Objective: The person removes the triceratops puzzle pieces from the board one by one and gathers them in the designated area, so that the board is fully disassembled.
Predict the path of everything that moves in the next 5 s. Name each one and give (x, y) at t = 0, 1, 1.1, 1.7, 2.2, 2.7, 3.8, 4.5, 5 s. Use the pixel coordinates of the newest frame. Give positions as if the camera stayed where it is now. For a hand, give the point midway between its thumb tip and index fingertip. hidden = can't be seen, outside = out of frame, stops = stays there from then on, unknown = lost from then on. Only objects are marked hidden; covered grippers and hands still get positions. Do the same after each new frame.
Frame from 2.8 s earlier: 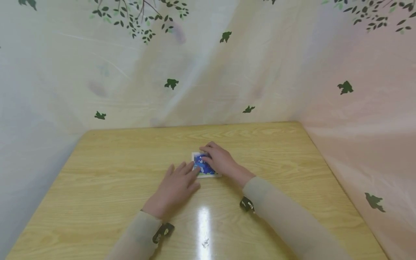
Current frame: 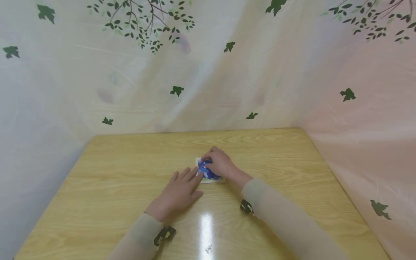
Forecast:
blue and white puzzle corner piece: (202, 163) (202, 163) (202, 163) (202, 162) (202, 162) (202, 162) (225, 155) (236, 161) (236, 161)
right hand: (204, 163) (204, 162) (205, 162) (205, 161) (202, 162) (201, 161) (224, 152) (237, 157) (237, 158)

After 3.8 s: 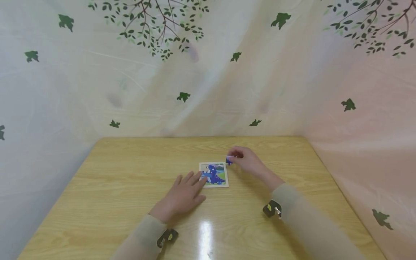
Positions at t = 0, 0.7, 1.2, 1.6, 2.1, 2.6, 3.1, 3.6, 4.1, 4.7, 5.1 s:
blue and white puzzle corner piece: (229, 160) (239, 166) stops
right hand: (228, 157) (240, 162) (240, 163) (239, 164) (239, 164) (239, 163) (240, 161) (233, 157) (214, 163) (212, 167) (213, 169)

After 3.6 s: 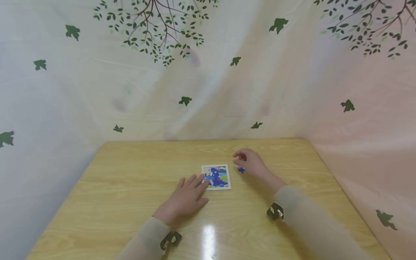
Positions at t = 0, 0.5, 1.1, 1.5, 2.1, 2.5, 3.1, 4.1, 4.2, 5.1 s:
right hand: (235, 159) (216, 165) (214, 169) (215, 171) (216, 172) (216, 172) (216, 172) (215, 171) (215, 171) (215, 167)

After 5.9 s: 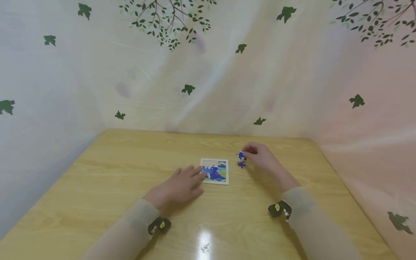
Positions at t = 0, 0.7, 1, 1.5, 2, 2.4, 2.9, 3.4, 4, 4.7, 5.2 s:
dark blue puzzle edge piece: (241, 156) (250, 162) (252, 162) stops
right hand: (243, 153) (250, 159) (252, 160) (252, 160) (252, 160) (253, 158) (240, 152) (222, 157) (218, 161) (221, 163) (222, 164)

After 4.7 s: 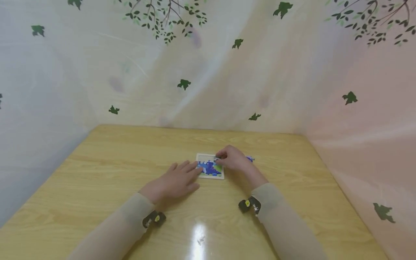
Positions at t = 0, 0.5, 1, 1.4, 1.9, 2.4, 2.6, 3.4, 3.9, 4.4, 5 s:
teal and white puzzle corner piece: (218, 160) (217, 159) (218, 160) (218, 160) (218, 159) (219, 158) (225, 154) (255, 156) (261, 159) stops
right hand: (216, 159) (218, 160) (218, 160) (219, 159) (218, 159) (219, 153) (225, 149) (254, 150) (261, 155) stops

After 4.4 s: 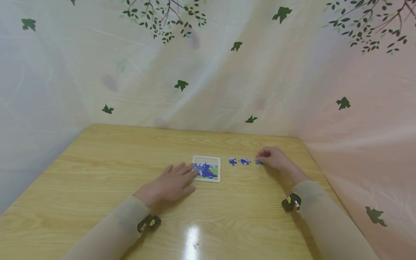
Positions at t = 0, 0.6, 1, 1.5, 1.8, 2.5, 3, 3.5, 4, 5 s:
light blue puzzle edge piece: (198, 167) (198, 167) (198, 167) (198, 167) (198, 167) (198, 167) (198, 167) (198, 167) (199, 164) (232, 165)
right hand: (257, 158) (256, 158) (256, 158) (247, 149) (223, 152) (200, 163) (200, 167) (200, 167) (201, 161) (234, 163)

